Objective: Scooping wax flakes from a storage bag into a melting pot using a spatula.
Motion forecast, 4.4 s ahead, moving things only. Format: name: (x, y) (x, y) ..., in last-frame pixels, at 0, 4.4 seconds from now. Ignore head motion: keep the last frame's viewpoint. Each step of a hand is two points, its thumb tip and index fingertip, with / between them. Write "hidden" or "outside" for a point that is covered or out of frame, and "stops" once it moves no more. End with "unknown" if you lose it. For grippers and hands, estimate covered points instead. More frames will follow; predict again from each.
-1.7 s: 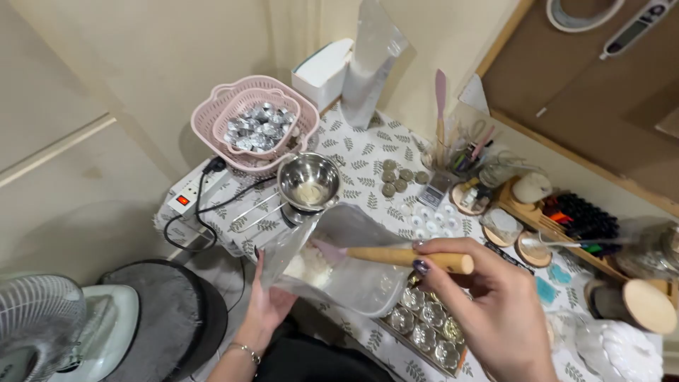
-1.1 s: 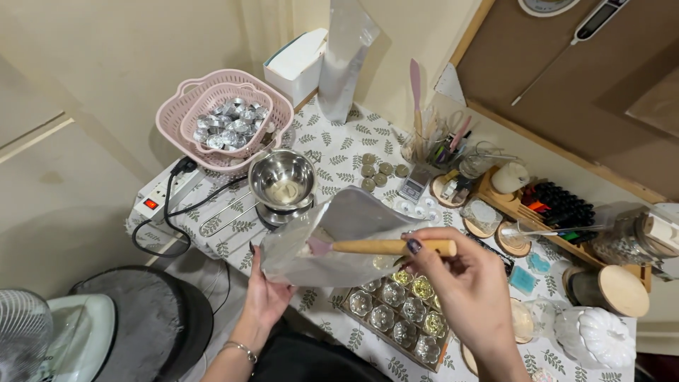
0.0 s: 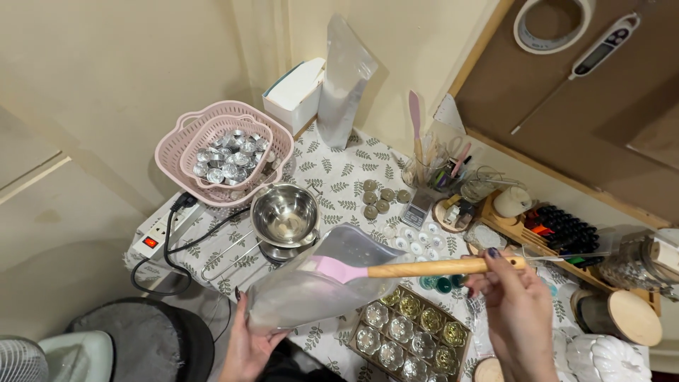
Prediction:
translucent silver wax bag: (324, 281) (195, 195)
pink spatula with wooden handle: (414, 268) (288, 182)
left hand: (240, 297)/(274, 293) (138, 153)/(165, 155)
right hand: (497, 259)/(486, 257) (410, 176)/(410, 164)

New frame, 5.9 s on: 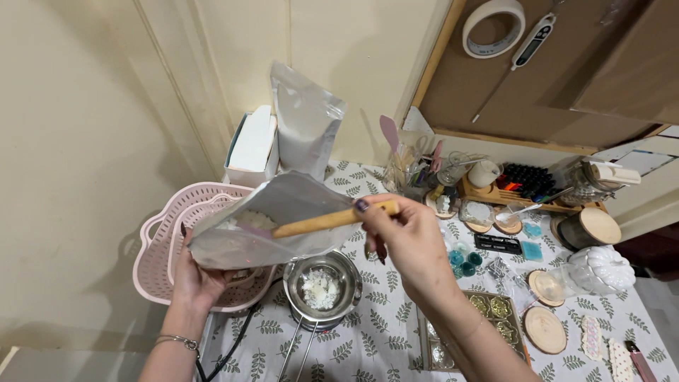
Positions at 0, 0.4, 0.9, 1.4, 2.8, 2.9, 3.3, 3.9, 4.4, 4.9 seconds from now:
translucent silver wax bag: (271, 226) (273, 231) (265, 235) (260, 231) (238, 233) (233, 231) (236, 234) (218, 228) (220, 230) (226, 235)
pink spatula with wooden handle: (318, 223) (331, 222) (373, 218) (394, 224) (428, 220) (439, 225) (438, 242) (420, 278) (412, 289) (368, 275)
left hand: (188, 229)/(218, 225) (185, 233)/(219, 229) (179, 238)/(209, 234) (172, 243)/(203, 238) (156, 250)/(187, 244) (149, 251)/(182, 244) (147, 254)/(177, 249) (138, 256)/(173, 243) (142, 259)/(176, 245) (154, 257)/(184, 248)
right hand: (363, 208)/(356, 209) (402, 202)/(388, 207) (462, 206)/(447, 207) (514, 217)/(497, 215) (563, 219)/(543, 223) (571, 227)/(552, 229) (554, 254)/(537, 254) (496, 281)/(486, 278) (474, 305)/(466, 301) unknown

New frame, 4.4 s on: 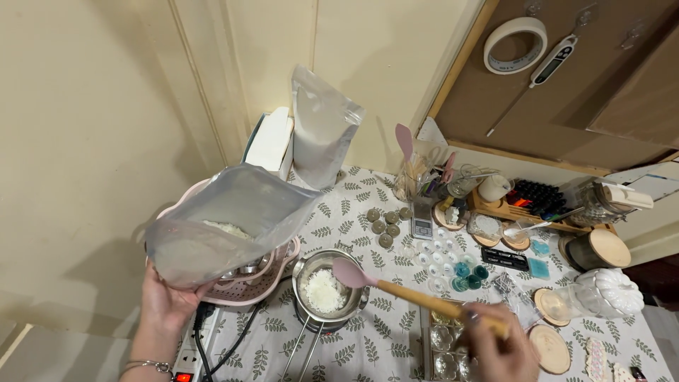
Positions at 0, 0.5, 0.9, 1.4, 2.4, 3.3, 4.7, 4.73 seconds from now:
translucent silver wax bag: (228, 227) (233, 232) (250, 268) (266, 248) (254, 238) (254, 237) (225, 220) (225, 220)
pink spatula with wooden handle: (414, 297) (372, 280) (311, 255) (292, 246) (363, 232) (389, 229) (396, 294) (395, 294)
left hand: (152, 250)/(185, 239) (163, 250)/(192, 242) (179, 240)/(213, 236) (186, 241)/(216, 239) (166, 241)/(193, 244) (167, 242)/(196, 246) (143, 243)/(181, 240) (144, 244)/(182, 241)

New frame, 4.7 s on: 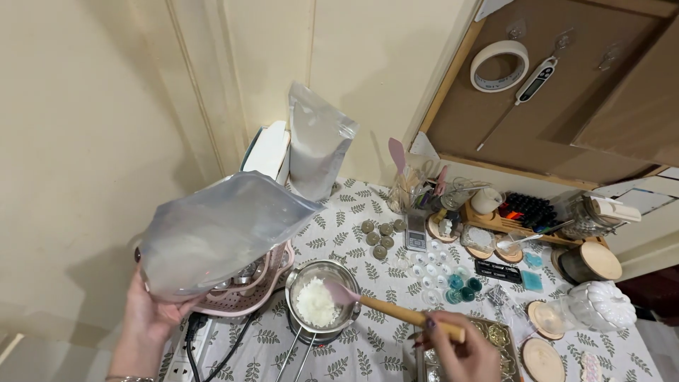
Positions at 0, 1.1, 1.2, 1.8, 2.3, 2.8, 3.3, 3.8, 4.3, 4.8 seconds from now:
translucent silver wax bag: (223, 233) (266, 269) (266, 267) (265, 253) (253, 247) (254, 248) (251, 252) (256, 252) (249, 250) (238, 251)
pink spatula with wooden handle: (390, 309) (334, 265) (312, 259) (312, 253) (299, 249) (314, 250) (366, 247) (380, 246) (391, 249) (399, 243)
left hand: (142, 256)/(179, 254) (173, 255)/(201, 255) (176, 255)/(200, 255) (175, 251)/(206, 254) (169, 246)/(199, 252) (167, 247)/(200, 251) (165, 252)/(197, 252) (168, 252)/(201, 256) (165, 250)/(196, 255) (153, 252)/(180, 256)
right hand: (438, 325)/(434, 315) (379, 263)/(371, 255) (352, 255)/(346, 246) (351, 242)/(344, 240) (349, 241)/(340, 235) (375, 241)/(365, 238) (451, 237)/(437, 237) (469, 237)/(455, 237) (487, 242)/(470, 239) (502, 240)/(485, 237)

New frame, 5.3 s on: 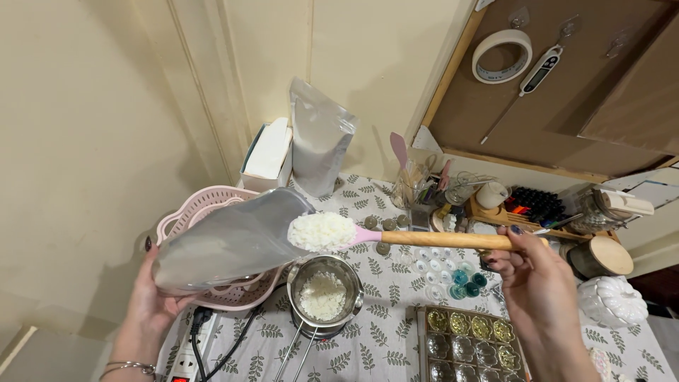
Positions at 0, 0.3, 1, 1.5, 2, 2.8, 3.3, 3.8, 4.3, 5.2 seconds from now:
translucent silver wax bag: (236, 242) (234, 242) (218, 242) (219, 242) (228, 241) (192, 208) (166, 205) (156, 217) (161, 218) (182, 216)
pink spatula with wooden handle: (416, 239) (424, 239) (428, 277) (398, 299) (472, 238) (263, 195) (242, 183) (236, 189) (238, 189) (258, 191)
left hand: (152, 247)/(182, 253) (150, 248)/(181, 252) (131, 256)/(168, 257) (130, 259)/(167, 257) (137, 257)/(168, 256) (144, 245)/(181, 241) (152, 247)/(188, 245) (167, 254)/(187, 252) (174, 260)/(192, 257) (181, 256)/(205, 251)
right hand: (522, 235)/(505, 232) (531, 239)/(516, 237) (512, 277)/(496, 276) (450, 316)/(441, 309) (589, 261)/(575, 254) (372, 187)/(361, 178) (327, 225)/(320, 223) (301, 242)/(295, 236) (319, 237)/(312, 228) (337, 228)/(332, 226)

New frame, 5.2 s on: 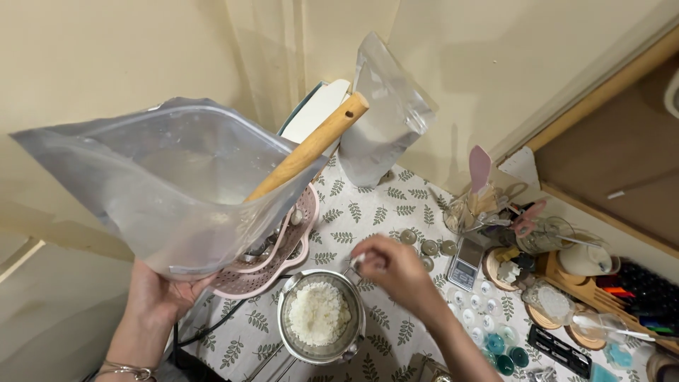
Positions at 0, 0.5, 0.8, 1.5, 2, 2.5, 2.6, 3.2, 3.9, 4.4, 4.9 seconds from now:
translucent silver wax bag: (180, 186) (169, 192) (166, 194) (162, 197) (155, 201) (147, 198) (146, 197) (132, 202) (156, 211) (133, 230) (155, 211)
pink spatula with wooden handle: (281, 174) (270, 186) (262, 188) (265, 190) (264, 195) (253, 182) (247, 176) (242, 187) (266, 209) (250, 217) (267, 207)
left hand: (164, 236)/(199, 233) (164, 244)/(192, 238) (162, 247)/(189, 242) (152, 248)/(183, 243) (148, 255)/(180, 250) (150, 257)/(178, 249) (151, 259)/(179, 249) (143, 258)/(171, 249) (153, 248)/(182, 242) (149, 238)/(173, 231) (151, 233)/(179, 230)
right hand: (358, 267)/(353, 259) (386, 254)/(383, 252) (377, 274)/(377, 269) (371, 295)/(371, 292) (366, 290)/(361, 285) (369, 308)/(367, 301) (368, 307)/(366, 300) (384, 295)/(383, 291) (353, 243)/(350, 242) (336, 251)/(331, 244) (336, 259)/(331, 253)

